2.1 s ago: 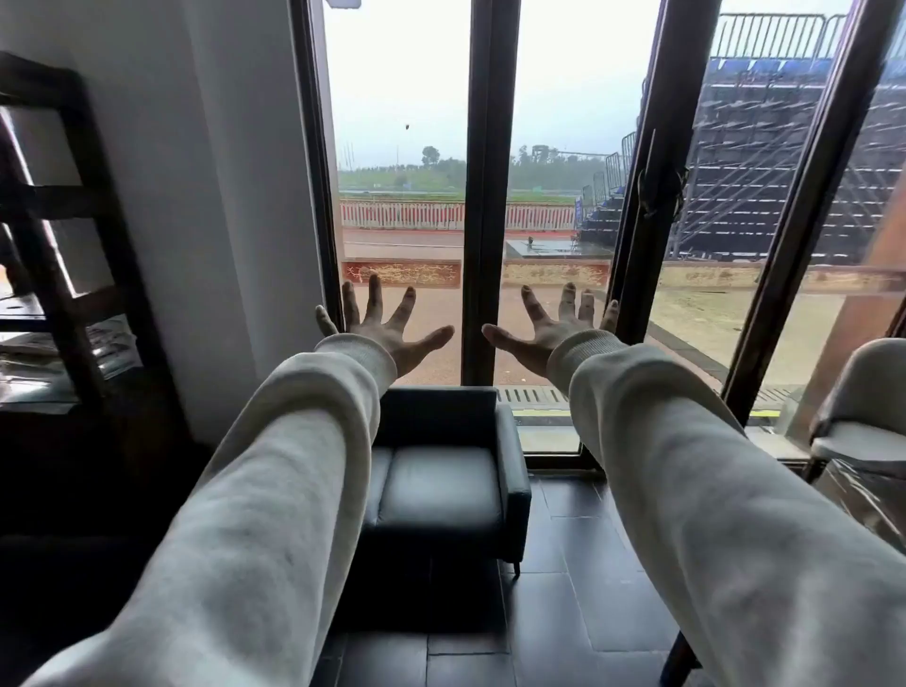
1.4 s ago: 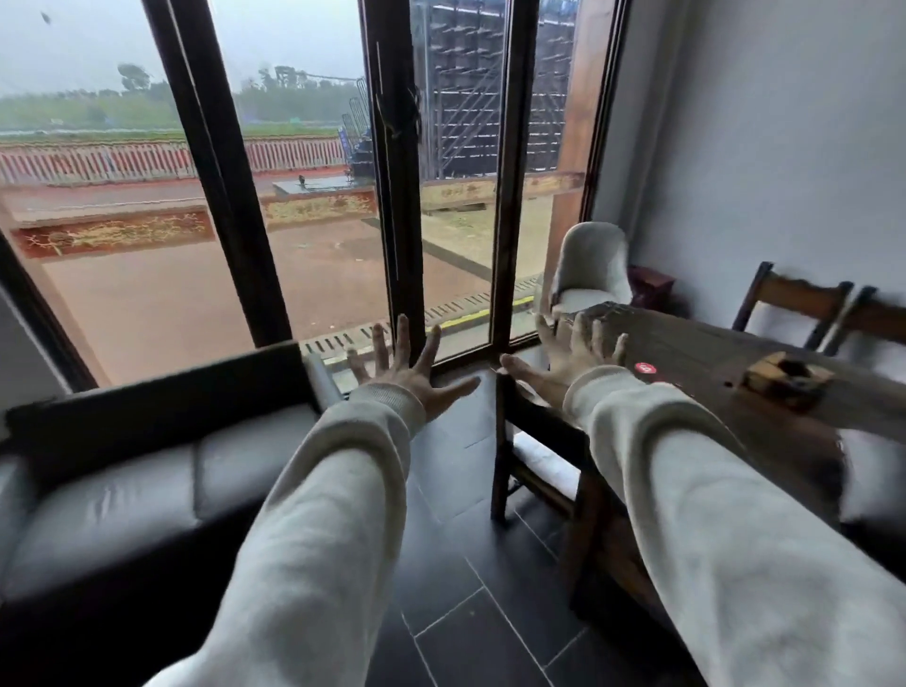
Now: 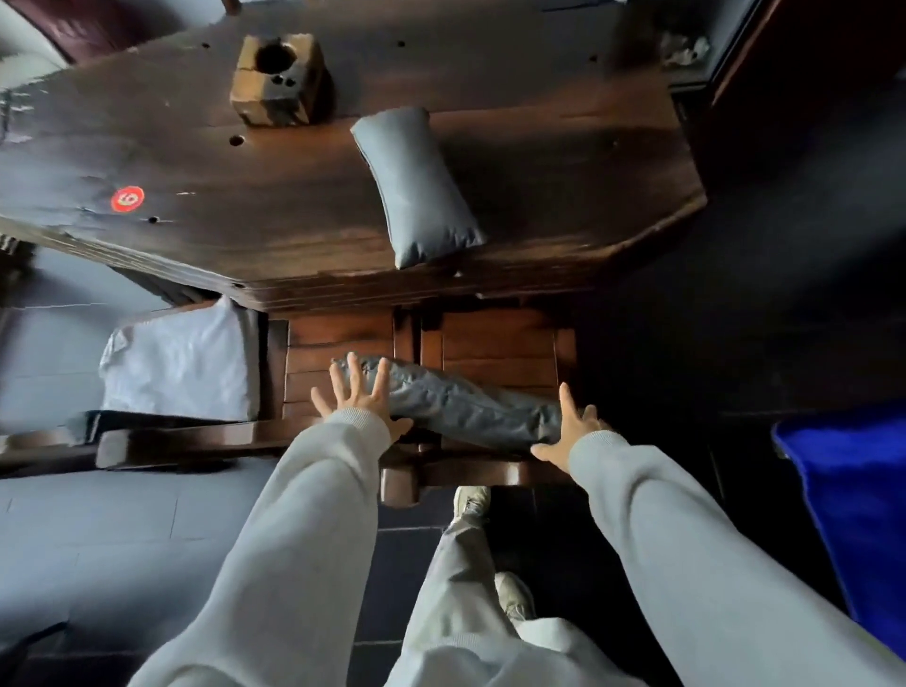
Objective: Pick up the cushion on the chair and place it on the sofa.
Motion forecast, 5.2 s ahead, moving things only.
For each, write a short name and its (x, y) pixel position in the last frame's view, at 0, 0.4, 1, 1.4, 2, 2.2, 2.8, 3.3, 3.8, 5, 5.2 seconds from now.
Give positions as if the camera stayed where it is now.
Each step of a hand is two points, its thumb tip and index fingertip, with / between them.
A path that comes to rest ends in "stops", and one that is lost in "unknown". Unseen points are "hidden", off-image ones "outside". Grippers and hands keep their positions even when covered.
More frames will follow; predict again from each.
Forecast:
large dark grey cushion: (460, 407) (460, 407) (474, 391) (476, 374) (394, 602) outside hidden hidden outside outside outside
left hand: (412, 421)/(382, 358) (382, 391)/(390, 328) (383, 382)/(390, 346) (362, 396)/(362, 342) outside outside unknown
right hand: (534, 448)/(566, 383) (538, 442)/(553, 381) (561, 429)/(569, 394) (597, 415)/(601, 366) (592, 610)/(578, 536) (498, 680)/(466, 617) unknown

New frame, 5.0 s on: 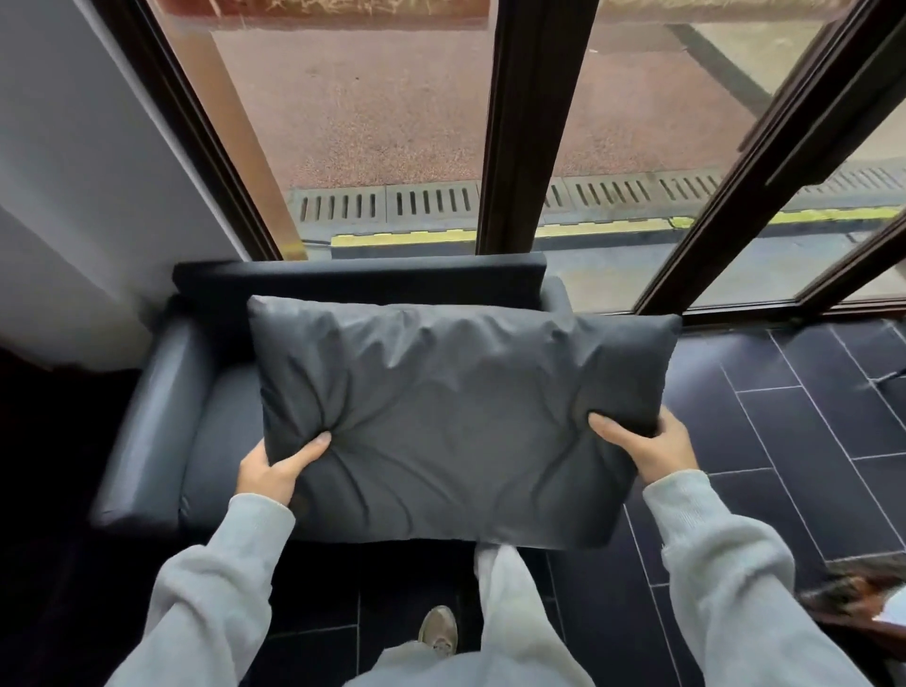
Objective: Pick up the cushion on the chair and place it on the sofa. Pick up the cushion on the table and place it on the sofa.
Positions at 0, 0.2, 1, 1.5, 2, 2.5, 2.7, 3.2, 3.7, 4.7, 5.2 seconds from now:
large dark grey cushion: (456, 422) (460, 385) (460, 290) (470, 286) (461, 288) stops
left hand: (332, 440)/(315, 432) (358, 406)/(326, 376) (394, 281)/(361, 294) (403, 275)/(394, 273) (427, 284)/(420, 259) (428, 280)/(418, 255) (464, 275)/(463, 253) (806, 399)/(796, 347) unknown
right hand: (591, 424)/(609, 405) (578, 368)/(587, 362) (527, 276)/(545, 274) (530, 255)/(537, 265) (506, 268)/(505, 253) (497, 273)/(515, 252) (516, 284)/(539, 268) (892, 481)/outside unknown

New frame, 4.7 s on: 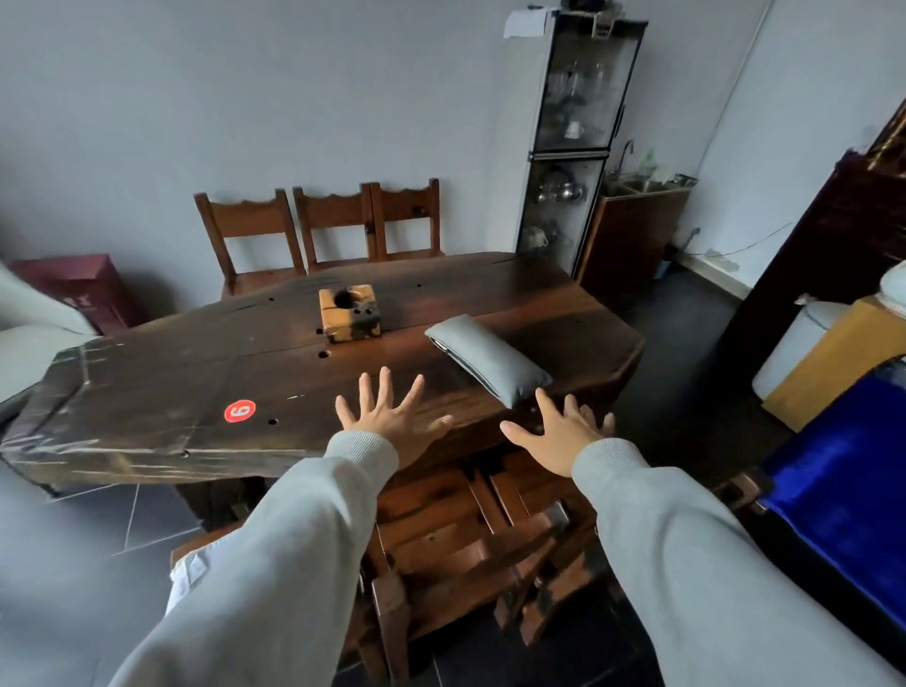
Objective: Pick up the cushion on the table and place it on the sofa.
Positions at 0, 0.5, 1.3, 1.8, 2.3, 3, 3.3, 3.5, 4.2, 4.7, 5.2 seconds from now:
small narrow grey cushion: (487, 358) (487, 358) (490, 364) (479, 371) (373, 378) hidden hidden hidden hidden hidden hidden
left hand: (450, 414)/(421, 373) (459, 372)/(438, 346) (477, 325)/(457, 318) (445, 340)/(424, 337) (316, 345)/(286, 370) unknown
right hand: (507, 419)/(541, 388) (509, 373)/(535, 364) (496, 382)/(532, 377) (498, 386)/(523, 371) (418, 347)/(431, 363) unknown

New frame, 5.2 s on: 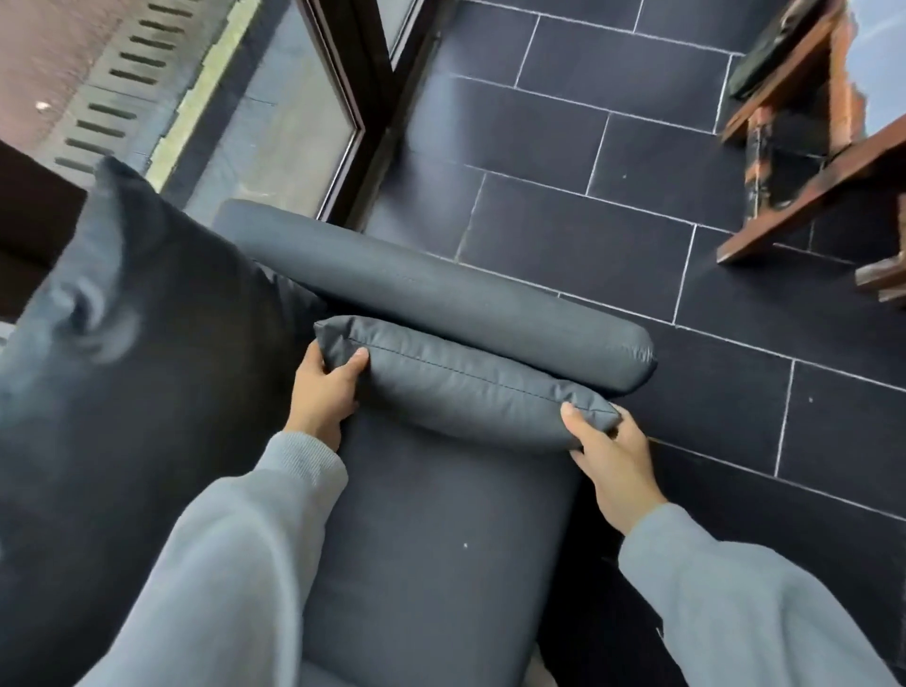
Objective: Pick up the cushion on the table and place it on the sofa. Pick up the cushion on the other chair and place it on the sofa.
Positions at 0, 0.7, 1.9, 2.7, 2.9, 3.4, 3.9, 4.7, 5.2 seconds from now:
left hand: (364, 349)/(356, 338) (520, 385)/(443, 332) unknown
right hand: (557, 407)/(575, 401) (660, 462)/(705, 404) unknown

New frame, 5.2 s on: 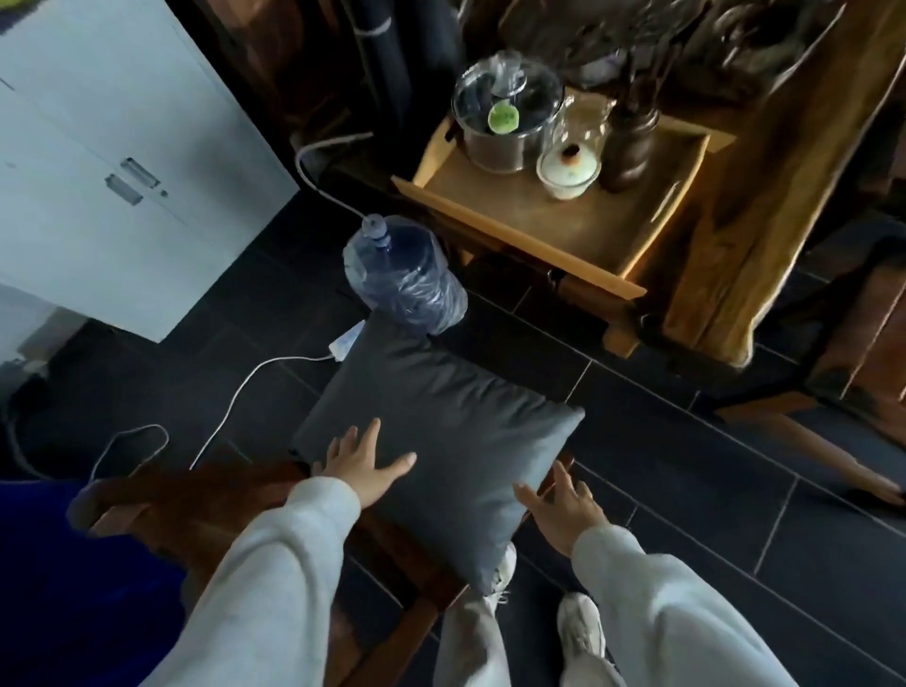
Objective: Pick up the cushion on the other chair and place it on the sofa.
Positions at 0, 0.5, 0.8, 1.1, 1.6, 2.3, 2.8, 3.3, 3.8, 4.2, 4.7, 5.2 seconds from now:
large dark grey cushion: (442, 442) (442, 442) (443, 436) (440, 443) (566, 541) hidden hidden hidden hidden hidden hidden hidden
left hand: (412, 452)/(374, 415) (375, 375)/(350, 368) (379, 364)/(349, 363) (381, 363)/(354, 367) (518, 440)/(492, 426) unknown
right hand: (514, 481)/(557, 458) (482, 489)/(552, 469) (483, 484)/(555, 446) unknown

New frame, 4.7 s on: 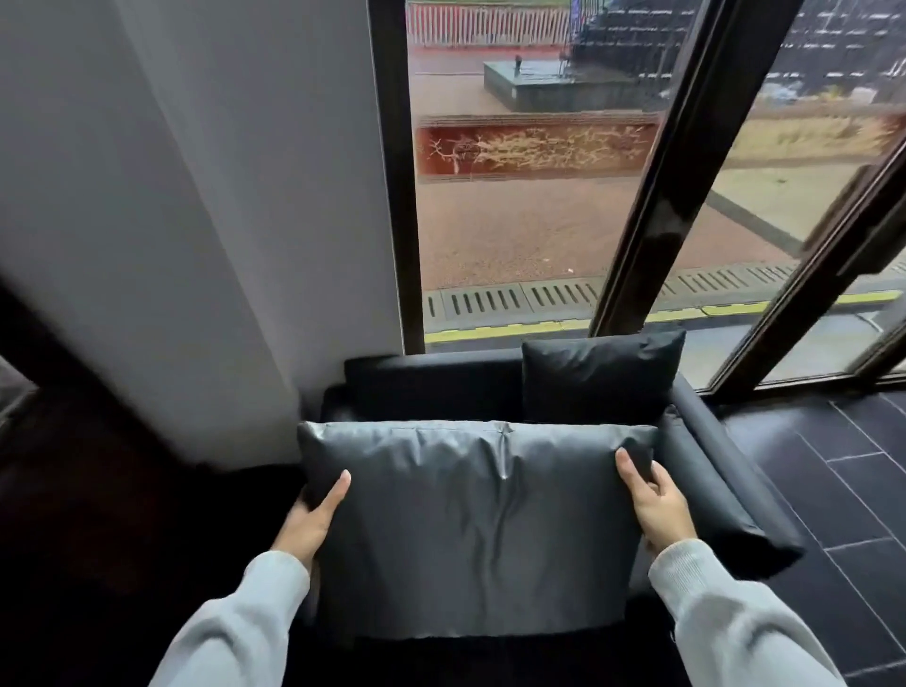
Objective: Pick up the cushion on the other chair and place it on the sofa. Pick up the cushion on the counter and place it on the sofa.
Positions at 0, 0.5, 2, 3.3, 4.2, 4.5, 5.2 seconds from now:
large dark grey cushion: (478, 527) (455, 393) (445, 370) hidden hidden hidden hidden
left hand: (347, 473)/(340, 473) (358, 363)/(347, 378) (417, 364)/(392, 354) unknown
right hand: (622, 453)/(613, 460) (538, 367)/(540, 371) (466, 369)/(480, 339) unknown

